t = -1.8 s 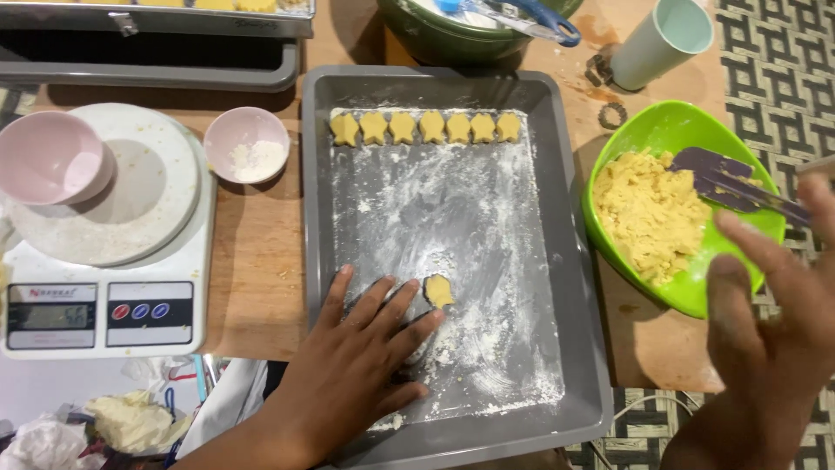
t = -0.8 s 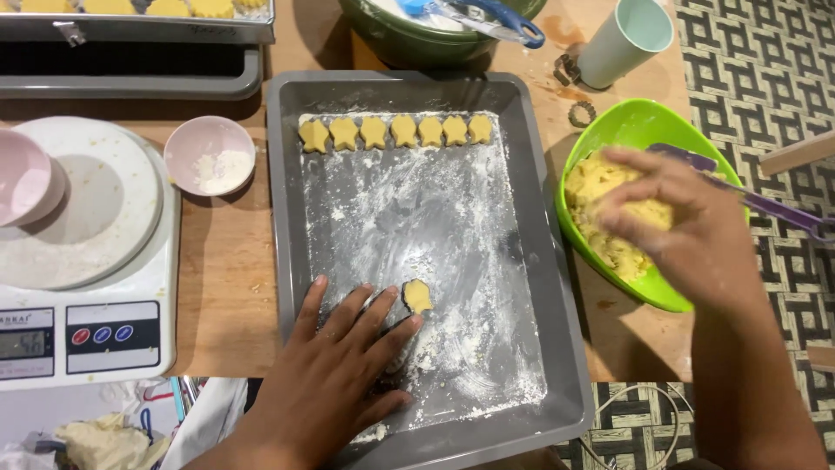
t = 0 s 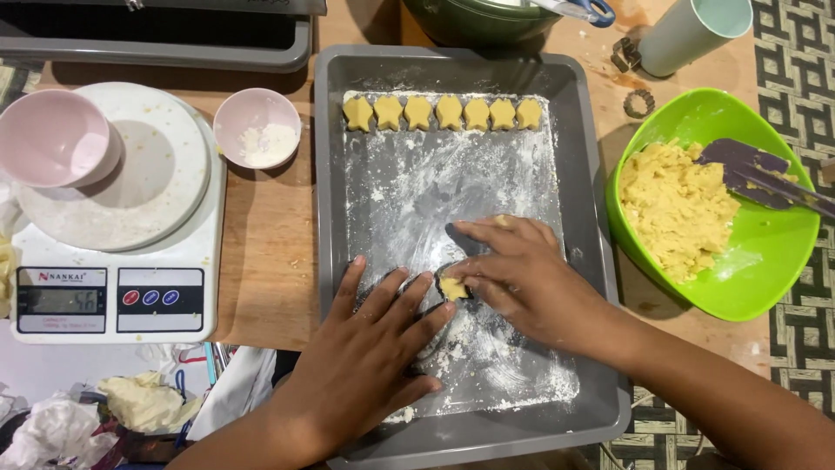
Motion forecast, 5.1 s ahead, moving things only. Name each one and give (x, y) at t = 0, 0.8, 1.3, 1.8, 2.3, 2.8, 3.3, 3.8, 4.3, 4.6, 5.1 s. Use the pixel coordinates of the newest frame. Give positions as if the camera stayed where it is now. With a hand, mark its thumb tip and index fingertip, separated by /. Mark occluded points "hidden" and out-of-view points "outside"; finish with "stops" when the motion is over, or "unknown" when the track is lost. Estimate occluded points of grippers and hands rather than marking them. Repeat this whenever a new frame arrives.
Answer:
right hand: (477, 287)/(449, 273) (525, 297)/(448, 281) (522, 298)/(451, 287) (517, 297)/(437, 284) (518, 294)/(449, 266) (527, 303)/(448, 275) (524, 297)/(450, 272) (530, 304)/(454, 264) (520, 313)/(452, 273) (537, 308)/(456, 280) (525, 301)/(450, 280)

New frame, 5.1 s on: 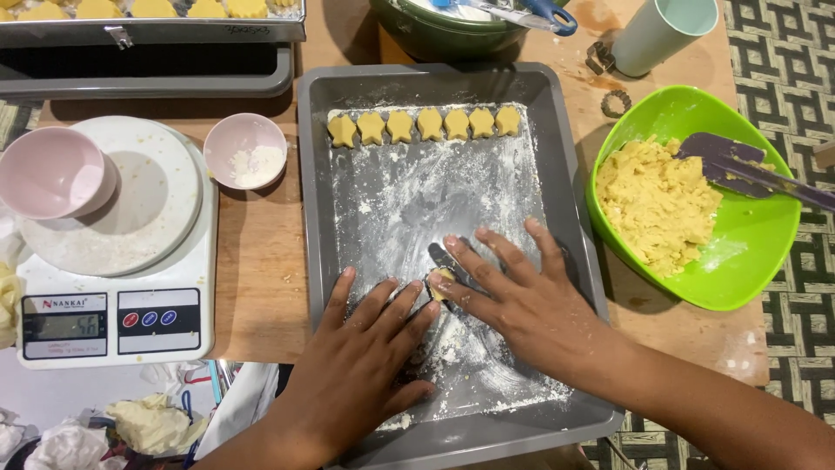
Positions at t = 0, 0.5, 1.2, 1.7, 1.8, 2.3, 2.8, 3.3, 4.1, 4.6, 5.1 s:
metal star-shaped cookie cutter: (440, 285) (442, 283) (443, 285) (443, 284) (443, 284) (443, 285) (443, 283) (443, 282) (443, 284) (455, 295) (470, 307)
star-shaped piece of yellow dough: (440, 283) (442, 279) (443, 285) (443, 283) (444, 284) (444, 284) (444, 279) (443, 278) (443, 283) (455, 294) (468, 306)
left hand: (429, 386)/(434, 309) (432, 386)/(434, 308) (433, 389)/(426, 304) (430, 387)/(433, 303) (429, 388)/(433, 303) (435, 388)/(433, 302) (432, 386)/(433, 303) (431, 384)/(432, 304) (431, 363)/(431, 295) (422, 348)/(425, 293) (422, 347)/(425, 291)
right hand: (512, 300)/(436, 283) (517, 304)/(443, 293) (531, 297)/(446, 282) (526, 301)/(447, 288) (519, 295)/(446, 275) (539, 299)/(447, 256) (508, 308)/(439, 290) (505, 288)/(443, 286) (489, 293)/(460, 233) (444, 318)/(432, 285) (491, 300)/(454, 278)

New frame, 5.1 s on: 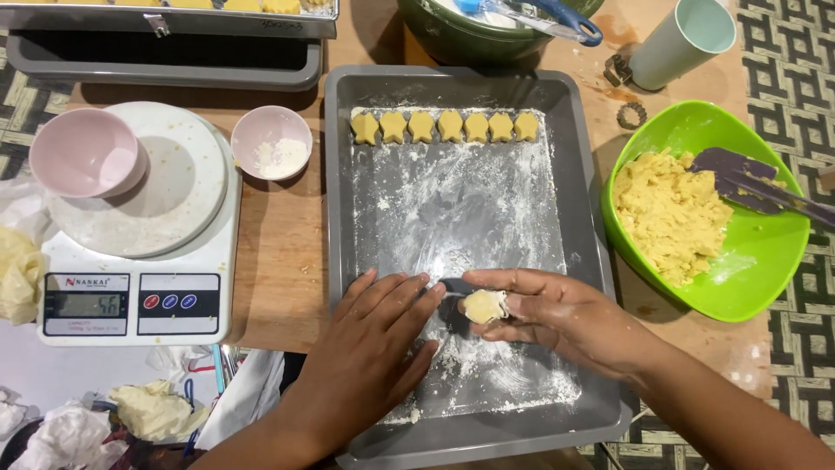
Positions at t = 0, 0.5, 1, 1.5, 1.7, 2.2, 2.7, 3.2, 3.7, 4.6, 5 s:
metal star-shaped cookie cutter: (484, 308) (458, 309) (455, 310) (457, 310) (459, 309) (469, 292) (488, 261) (534, 191) (512, 214) (510, 234) (501, 204)
star-shaped piece of yellow dough: (483, 307) (458, 307) (455, 310) (457, 308) (460, 306) (469, 291) (489, 258) (535, 186) (512, 209) (510, 231) (501, 201)
left hand: (436, 345)/(441, 290) (440, 356)/(439, 297) (440, 360)/(438, 303) (442, 358)/(440, 301) (440, 359)/(440, 301) (440, 359)/(440, 302) (461, 346)/(465, 279) (536, 245)/(551, 140) (506, 242)/(527, 175) (511, 259)/(531, 203) (514, 236)/(523, 169)
right hand: (505, 302)/(468, 279) (529, 306)/(463, 282) (530, 329)/(460, 297) (470, 316)/(441, 277) (474, 320)/(450, 270) (486, 321)/(467, 263) (502, 276)/(497, 251) (556, 186)/(505, 191) (530, 210)/(481, 207) (531, 212)/(500, 214) (540, 190)/(523, 184)

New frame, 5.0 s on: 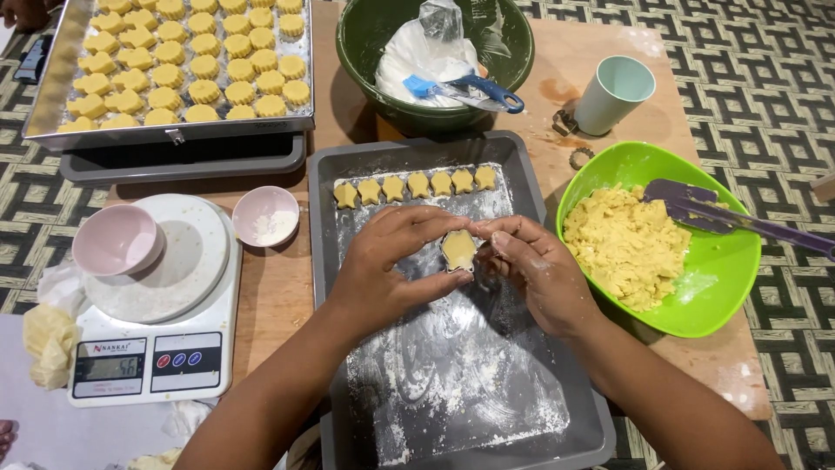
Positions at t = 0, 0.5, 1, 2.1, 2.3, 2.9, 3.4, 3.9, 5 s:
metal star-shaped cookie cutter: (458, 252) (461, 255) (466, 265) (468, 269) (468, 270) (472, 287) (459, 272) (458, 258) (456, 276)
star-shaped piece of yellow dough: (458, 249) (461, 252) (467, 262) (469, 265) (471, 266) (474, 285) (461, 267) (461, 255) (461, 274)
left hand: (467, 279)/(464, 222) (468, 280)/(467, 224) (472, 287)/(476, 235) (473, 290)/(476, 239) (472, 291)/(475, 240) (480, 316)/(489, 261) (468, 311)/(475, 246) (468, 281)/(463, 231) (468, 297)/(466, 253)
right hand: (499, 236)/(486, 232) (506, 233)/(481, 239) (487, 252)/(465, 259) (511, 253)/(471, 263) (509, 254)/(470, 267) (501, 251)/(465, 274) (520, 242)/(468, 277) (523, 248)/(470, 264) (514, 246)/(470, 274)

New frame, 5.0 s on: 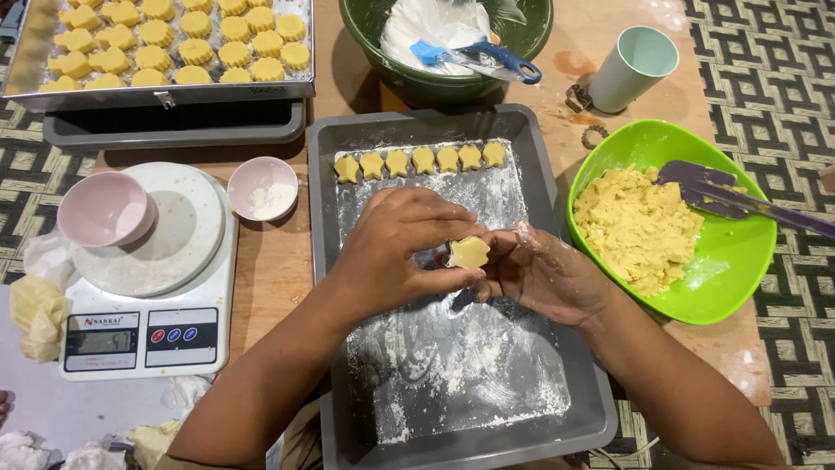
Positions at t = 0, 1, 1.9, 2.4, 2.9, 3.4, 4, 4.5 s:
metal star-shaped cookie cutter: (463, 255) (466, 271) (462, 263) (456, 250) (451, 261) (447, 261) (395, 297) (340, 336)
star-shaped piece of yellow dough: (468, 252) (474, 269) (471, 262) (461, 247) (459, 259) (453, 258) (469, 239) (449, 282)
left hand: (477, 277)/(476, 230) (484, 296)/(486, 245) (482, 288)/(481, 241) (468, 268)/(461, 231) (461, 287)/(447, 250) (463, 288)/(440, 254) (458, 283)/(437, 253) (369, 348)/(360, 310)
right hand: (525, 225)/(478, 253) (529, 229)/(477, 258) (531, 225)/(488, 259) (481, 257)/(484, 207) (459, 274)/(461, 234) (456, 273)/(454, 235) (476, 251)/(464, 216) (450, 291)/(428, 261)

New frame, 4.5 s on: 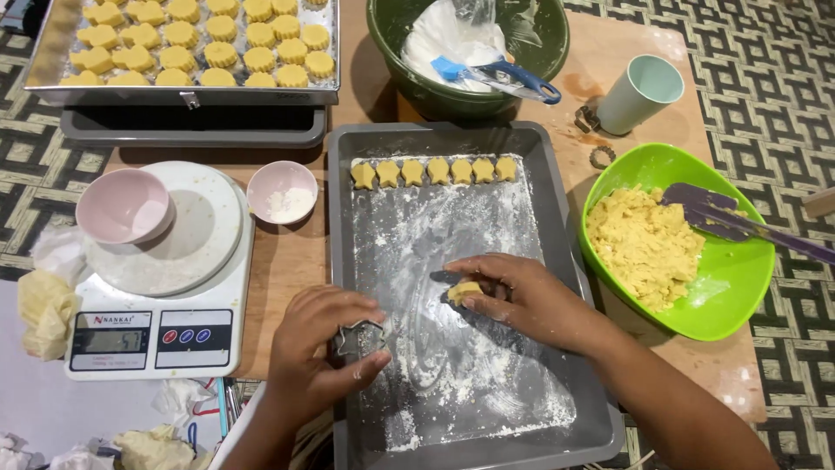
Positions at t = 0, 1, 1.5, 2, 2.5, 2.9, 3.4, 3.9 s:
metal star-shaped cookie cutter: (360, 342) (340, 357) (342, 359) (343, 359) (344, 358) (382, 335) (418, 312) (413, 328)
star-shaped piece of yellow dough: (463, 292) (375, 210) (361, 217) (362, 212) stops
left hand: (389, 355)/(379, 317) (359, 359)/(344, 328) (358, 357)/(342, 325) (358, 356)/(343, 325) (359, 357)/(344, 326) (377, 365)/(360, 318) (431, 329)/(414, 276) (414, 358)/(413, 305)
right hand: (464, 300)/(443, 271) (377, 217)/(351, 176) (361, 217)/(338, 154) (362, 209)/(337, 145) (411, 180)/(383, 131) (532, 278)/(522, 234) (584, 368)/(586, 334) (540, 354)/(533, 334)

